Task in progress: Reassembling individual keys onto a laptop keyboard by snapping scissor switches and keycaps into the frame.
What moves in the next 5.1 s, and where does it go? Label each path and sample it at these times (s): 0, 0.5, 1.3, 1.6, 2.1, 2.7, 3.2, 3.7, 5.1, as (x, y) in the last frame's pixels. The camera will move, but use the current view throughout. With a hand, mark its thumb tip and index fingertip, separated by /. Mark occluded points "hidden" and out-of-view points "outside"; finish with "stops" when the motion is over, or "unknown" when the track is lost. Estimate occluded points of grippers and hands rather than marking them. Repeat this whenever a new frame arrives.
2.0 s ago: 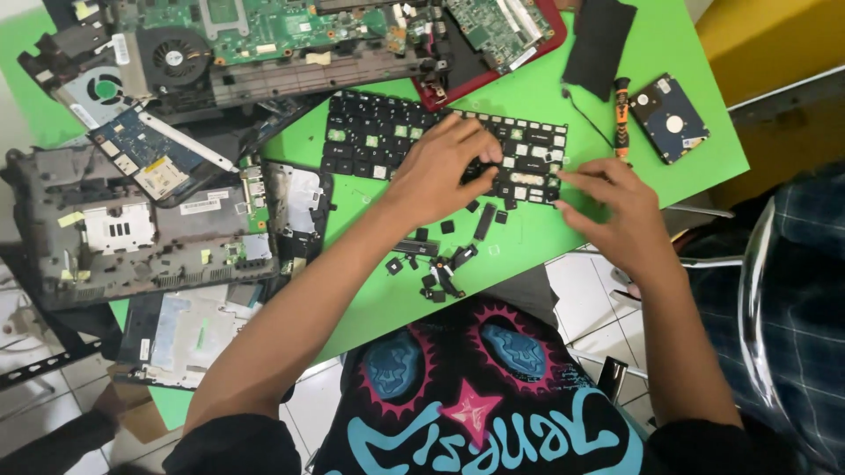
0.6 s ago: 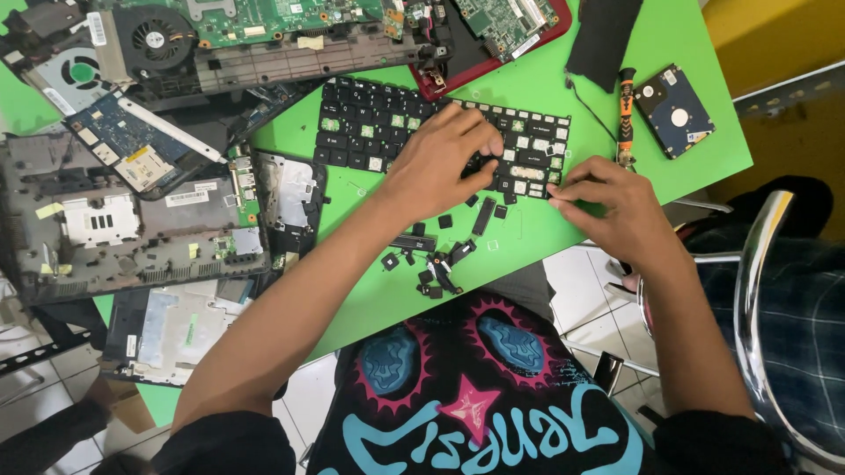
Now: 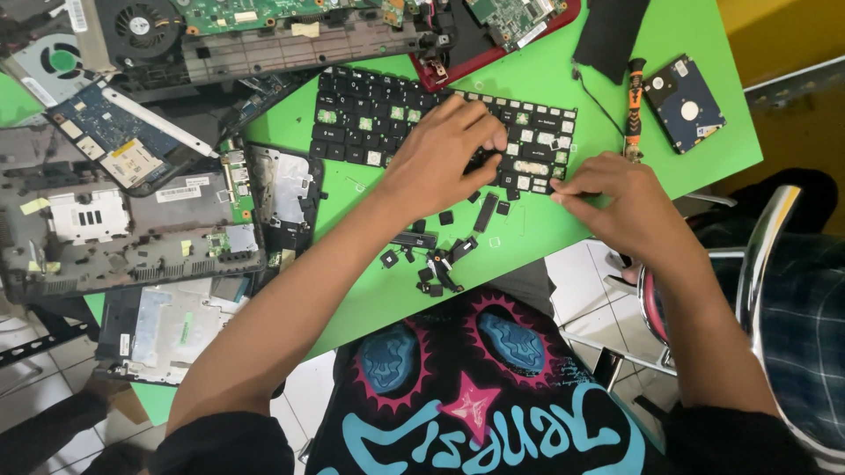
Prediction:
small black keycap: hidden hidden (554, 188) (551, 189) (599, 160) (539, 181) (535, 181) (543, 179) (528, 178)
left hand: (496, 158)/(491, 152) (499, 193)/(521, 177) (528, 219)/(543, 192) (528, 219)/(545, 190) (530, 199)/(535, 187) (526, 192)/(538, 172) (537, 190)/(545, 181) (532, 187)/(529, 182) (503, 178)/(519, 159)
right hand: (559, 200)/(553, 197) (556, 203)/(556, 196) (551, 196)/(553, 187) (556, 191)/(556, 186) (605, 164)/(603, 159) (543, 198)/(553, 174) (547, 187)/(572, 160) (544, 188)/(556, 171) (529, 191)/(528, 186)

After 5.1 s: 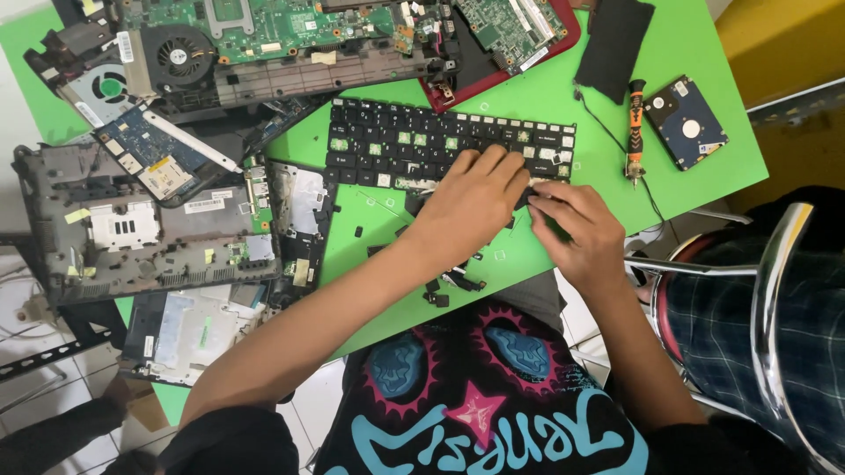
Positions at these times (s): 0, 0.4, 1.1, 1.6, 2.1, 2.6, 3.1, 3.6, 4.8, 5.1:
left hand: (506, 193)/(521, 175) (518, 198)/(522, 189) (520, 197)/(521, 199) (519, 214)/(520, 220) (515, 197)/(518, 202) (508, 185)/(513, 195) (512, 178)/(516, 184) (517, 178)/(518, 177) (529, 170)/(524, 175) (528, 169)/(527, 174)
right hand: (531, 206)/(530, 200) (530, 202)/(530, 200) (533, 206)/(538, 208) (536, 212)/(542, 215) (532, 211)/(536, 206) (533, 194)/(535, 188) (534, 184)/(534, 186) (537, 181)/(533, 185) (525, 177)/(535, 189) (533, 170)/(542, 187)

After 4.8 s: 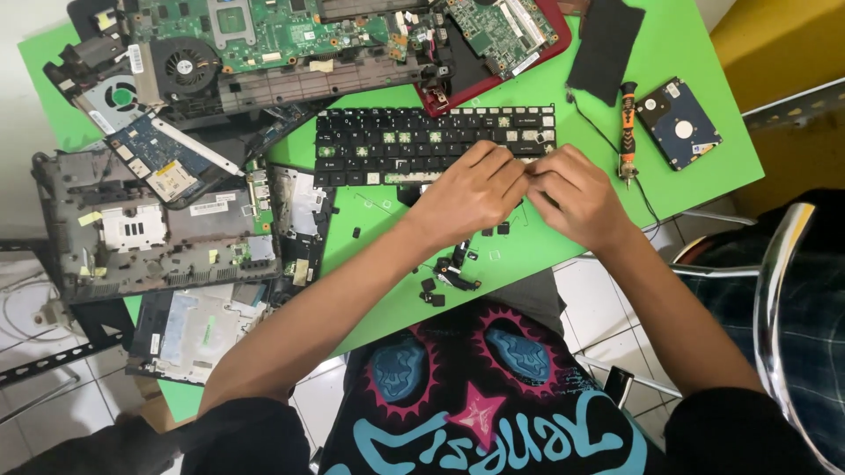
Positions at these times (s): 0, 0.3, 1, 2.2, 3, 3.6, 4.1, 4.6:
left hand: (523, 170)/(518, 175) (521, 169)/(521, 174) (513, 163)/(518, 165) (520, 168)/(515, 174) (518, 169)/(522, 170) (520, 160)/(518, 169) (516, 152)/(512, 164) (516, 149)/(515, 148)
right hand: (520, 177)/(530, 189) (527, 170)/(536, 187) (524, 169)/(527, 171) (525, 175)/(529, 179) (525, 170)/(523, 173) (523, 165)/(527, 180) (518, 161)/(520, 169) (517, 162)/(522, 169)

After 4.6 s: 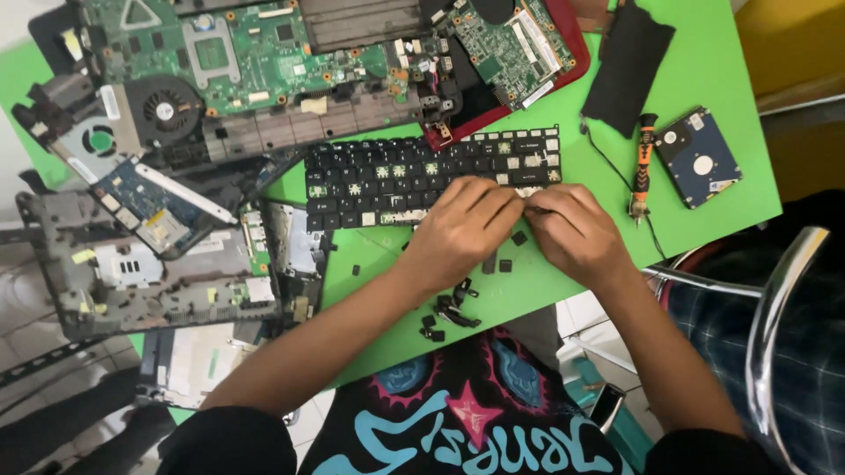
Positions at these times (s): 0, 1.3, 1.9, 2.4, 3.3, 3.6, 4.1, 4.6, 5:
small black keycap: hidden (550, 195) (572, 173) (553, 209) (513, 249) (501, 261) stops
left hand: (520, 206)/(520, 204) (497, 207)/(507, 205) (499, 218)/(518, 208) (481, 183)/(500, 186) (434, 264)/(432, 254) (435, 271)/(431, 257) (408, 271)/(416, 280) (410, 264)/(407, 256) (403, 259)/(404, 252)
right hand: (521, 212)/(526, 218) (552, 201)/(555, 196) (574, 177)/(582, 163) (560, 207)/(558, 205) (475, 278)/(472, 271) (519, 262)/(509, 264) (480, 288)/(471, 271) (471, 261)/(470, 250) (471, 244)/(471, 244)

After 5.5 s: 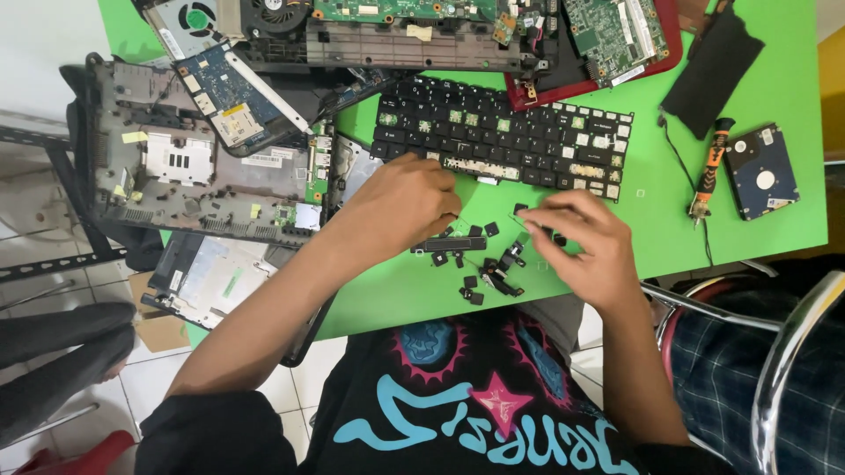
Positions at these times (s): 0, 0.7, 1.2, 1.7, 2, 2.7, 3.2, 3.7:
small black keycap: hidden hidden (569, 193) (616, 160) (578, 162) (516, 169) (437, 175) (429, 174)
left hand: (448, 217)/(443, 218) (463, 203)/(458, 202) (434, 162)/(436, 133) (389, 134)/(383, 119) (405, 165)/(393, 129) (423, 167)/(428, 149) stops
right hand: (530, 228)/(524, 219) (520, 232)/(510, 217) (560, 203)/(573, 182) (612, 167)/(625, 146) (583, 174)/(591, 155) (528, 173)/(517, 166) (448, 184)/(435, 188) (434, 185)/(430, 180)

